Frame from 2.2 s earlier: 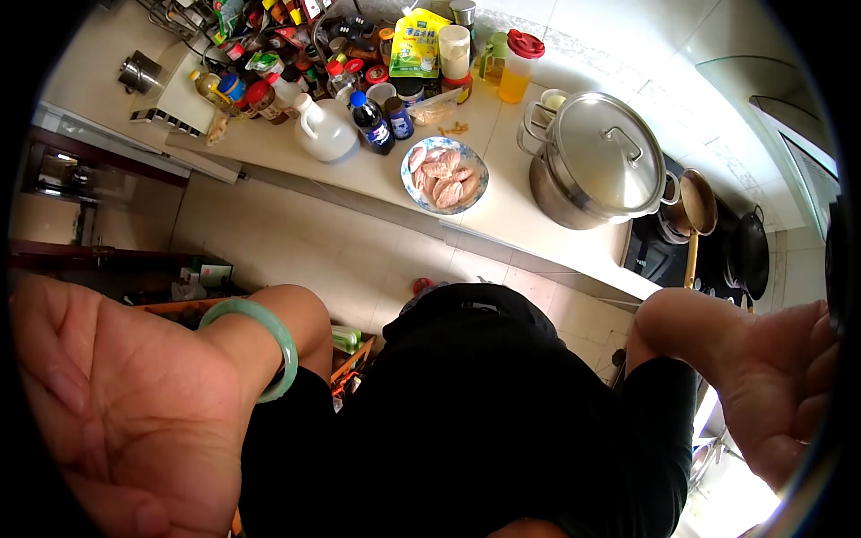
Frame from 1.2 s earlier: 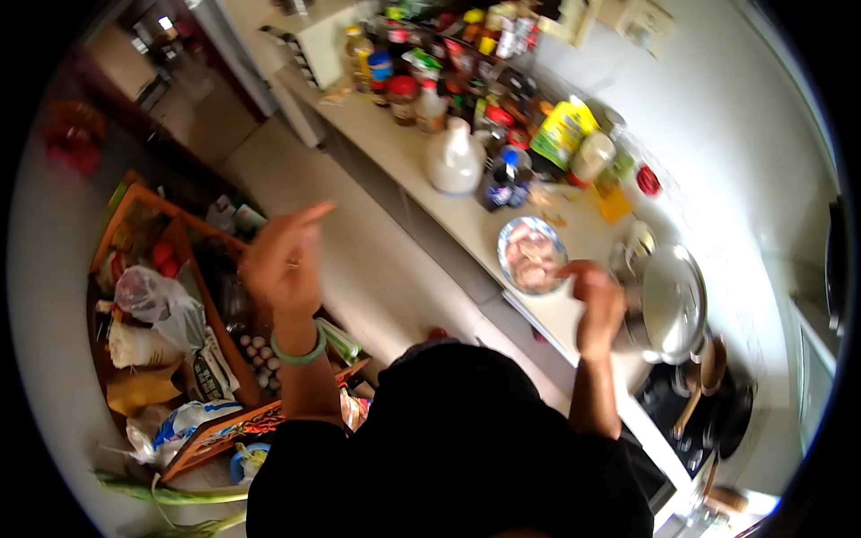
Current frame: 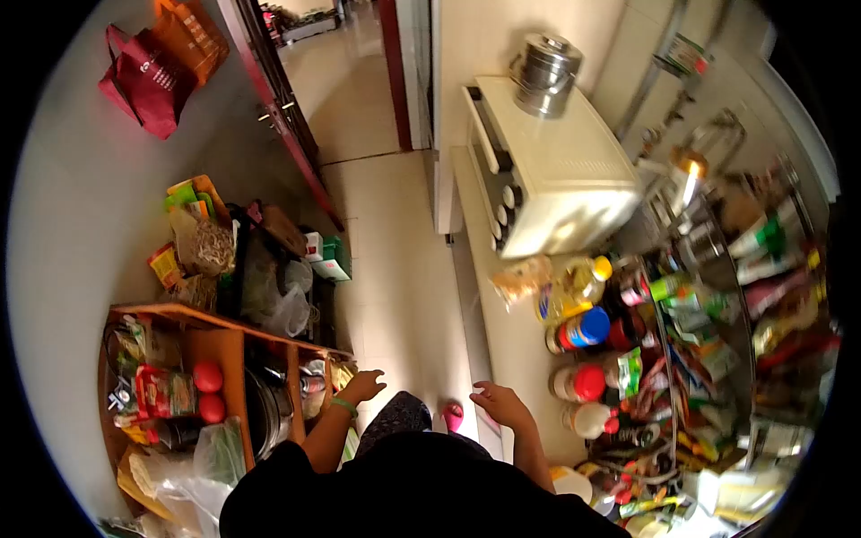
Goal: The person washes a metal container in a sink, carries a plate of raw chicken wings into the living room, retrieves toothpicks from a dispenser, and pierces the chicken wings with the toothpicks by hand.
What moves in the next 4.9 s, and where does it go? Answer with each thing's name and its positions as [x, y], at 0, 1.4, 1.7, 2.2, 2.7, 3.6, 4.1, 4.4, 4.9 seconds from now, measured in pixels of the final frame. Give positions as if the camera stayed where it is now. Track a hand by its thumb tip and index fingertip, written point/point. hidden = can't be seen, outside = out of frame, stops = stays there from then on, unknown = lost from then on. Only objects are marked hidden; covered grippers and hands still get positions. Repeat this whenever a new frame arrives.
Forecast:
blue-patterned plate of raw chicken wings: outside outside outside outside outside outside outside [564, 488] [406, 188]
left hand: [386, 387]/[382, 375] [337, 154]/[333, 154] [355, 148]/[354, 148] [425, 241]/[432, 248] [466, 395]/[466, 402] [514, 485]/[516, 482] [485, 448]/[485, 444] [462, 371]/[468, 370] [338, 158]/[344, 157]
right hand: [472, 395]/[476, 386] [366, 69]/[372, 72] [382, 82]/[390, 90] [416, 218]/[419, 231] [429, 458]/[435, 454] outside outside [554, 527]/[577, 507] [426, 212]/[434, 202]

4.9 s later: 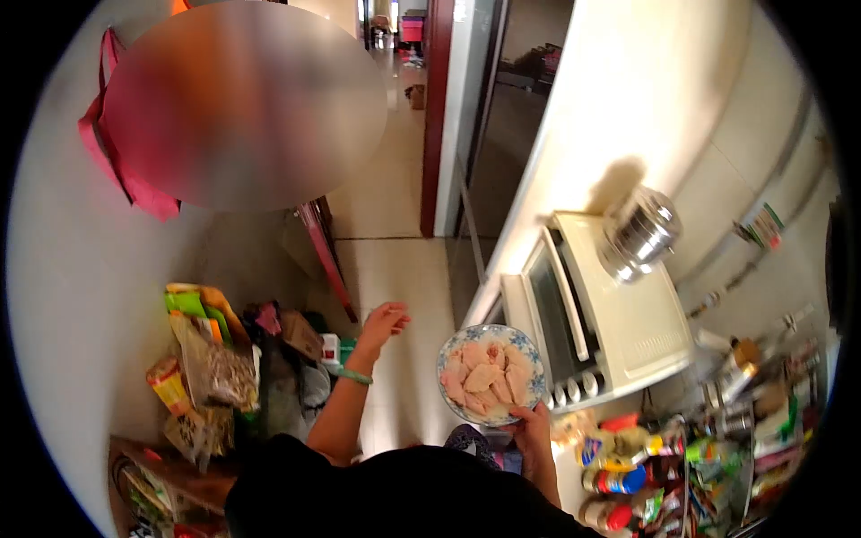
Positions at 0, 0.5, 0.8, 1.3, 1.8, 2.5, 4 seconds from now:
blue-patterned plate of raw chicken wings: [491, 375] [410, 173] [377, 126] [361, 97] [328, 74] [299, 66] [196, 101]
left hand: [399, 311]/[404, 308] [368, 222]/[366, 218] [357, 166]/[356, 165] [345, 125]/[348, 128] [313, 79]/[313, 85] [289, 71]/[289, 74] [188, 105]/[186, 110]
right hand: [513, 408]/[517, 389] [432, 189]/[432, 185] [393, 133]/[394, 130] [377, 101]/[377, 101] [342, 74]/[339, 76] [310, 66]/[309, 68] [201, 100]/[201, 102]

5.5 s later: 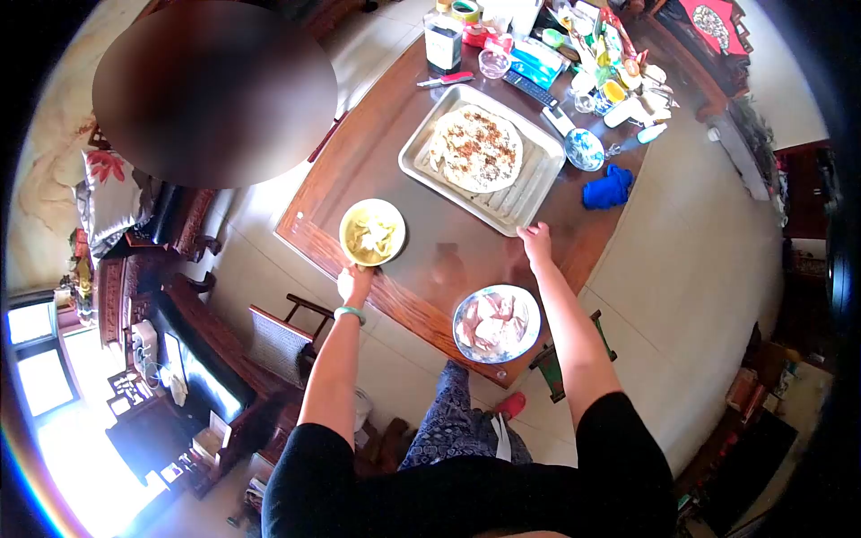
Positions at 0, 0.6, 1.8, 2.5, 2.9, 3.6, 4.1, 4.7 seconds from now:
metal baking tray with flatbread: [482, 159] [469, 184] [639, 537] outside outside outside outside outside
yellow handled bowl of food: [373, 233] [314, 298] [690, 477] [685, 490] [658, 491] [658, 499] [646, 506] [634, 504]
left hand: [374, 264]/[363, 266] [321, 329]/[320, 335] [679, 475]/[679, 470] [687, 475]/[687, 470] [658, 476]/[659, 472] [660, 482]/[659, 475] [648, 488]/[649, 481] [638, 486]/[637, 480]
right hand: [517, 226]/[536, 222] [522, 248]/[525, 246] outside outside outside outside stops

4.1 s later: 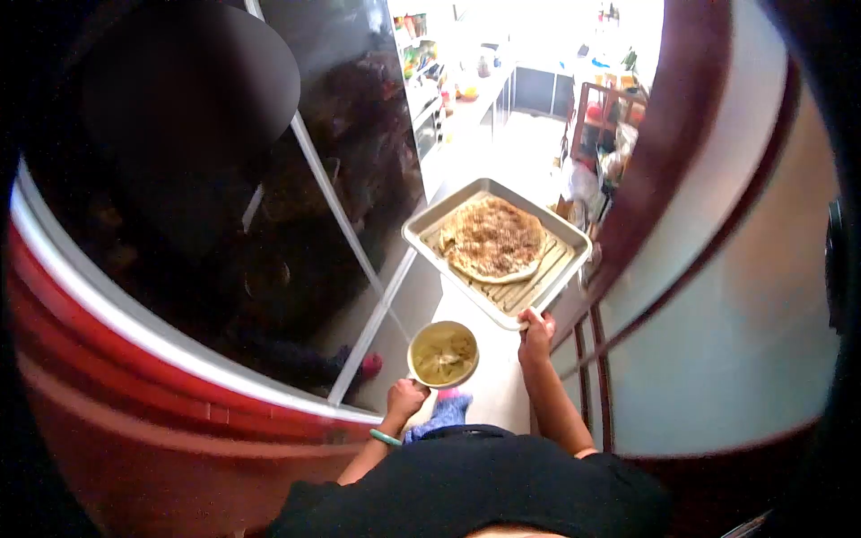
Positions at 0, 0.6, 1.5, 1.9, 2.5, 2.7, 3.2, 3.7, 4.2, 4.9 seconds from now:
metal baking tray with flatbread: [496, 250] [475, 241] [444, 238] [408, 245] [387, 246] [387, 246] [387, 246] [387, 246] [387, 246] hidden
yellow handled bowl of food: [443, 354] [464, 371] [544, 292] [527, 263] [497, 217] [485, 206] [477, 205] [477, 205] hidden hidden
left hand: [428, 385]/[419, 386] [445, 400]/[438, 400] [533, 321]/[524, 326] [523, 302]/[511, 306] [499, 244]/[494, 249] [488, 231]/[483, 236] [480, 234]/[473, 230] [523, 373]/[517, 377] [521, 508]/[512, 514] outside
right hand: [524, 311]/[530, 310] [532, 305]/[531, 300] [536, 269]/[526, 261] [489, 282]/[487, 305] [547, 202]/[546, 211] [552, 182]/[552, 188] [519, 197]/[521, 204] [542, 310]/[546, 314] outside outside

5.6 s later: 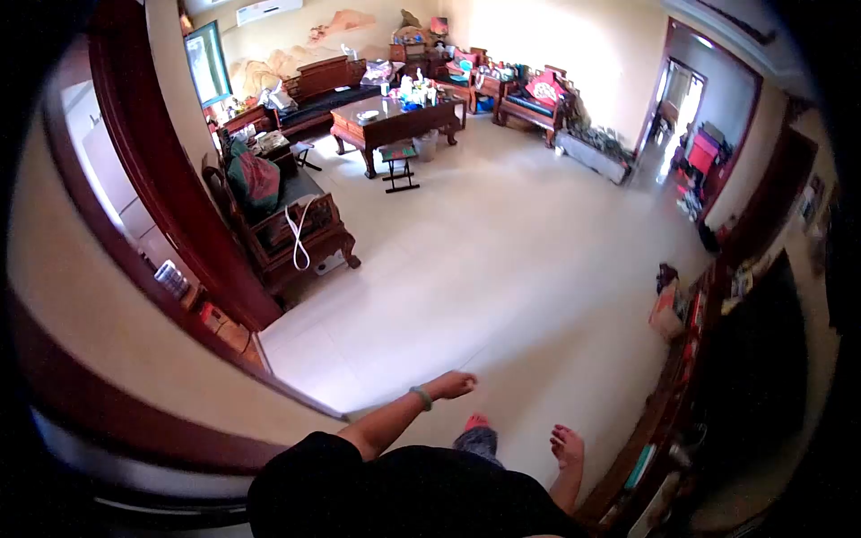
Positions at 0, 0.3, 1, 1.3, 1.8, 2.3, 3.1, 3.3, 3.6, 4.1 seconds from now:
left hand: [467, 388]/[470, 382] [386, 390]/[387, 393] [433, 205]/[434, 204] [413, 211]/[413, 211] [427, 342]/[431, 341] [278, 328]/[277, 329] [182, 417]/[185, 414] [128, 413]/[129, 413] [119, 425]/[120, 425] [111, 461]/[110, 459]
right hand: [560, 427]/[556, 423] [539, 283]/[532, 285] [507, 189]/[504, 191] [461, 166]/[460, 168] [347, 203]/[348, 208] [263, 249]/[266, 252] [127, 340]/[132, 341] [118, 336]/[121, 337] [95, 354]/[98, 354] [64, 396]/[66, 396]

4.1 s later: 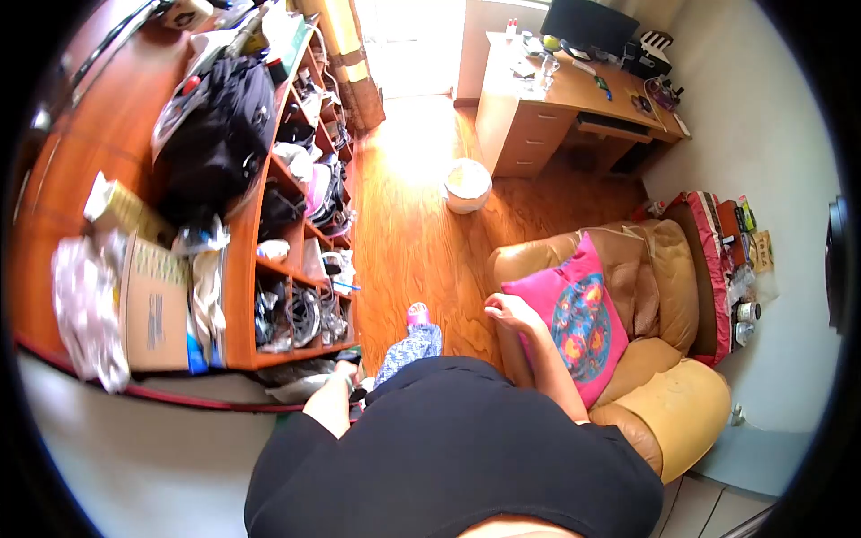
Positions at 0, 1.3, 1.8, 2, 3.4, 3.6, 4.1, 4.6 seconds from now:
light blue toothpick dispenser: hidden [523, 36] [521, 25] [521, 14] [536, 13] [541, 3] outside outside
left hand: [356, 365]/[359, 369] [524, 37]/[531, 34] [521, 27]/[523, 24] [519, 15]/[523, 14] [538, 18]/[545, 20] [547, 7]/[556, 8] outside/[557, 1] outside/[550, 1]
right hand: [486, 310]/[489, 307] [509, 86]/[509, 90] [509, 41]/[515, 43] [511, 18]/[531, 10] [527, 9]/outside [533, 2]/outside outside outside

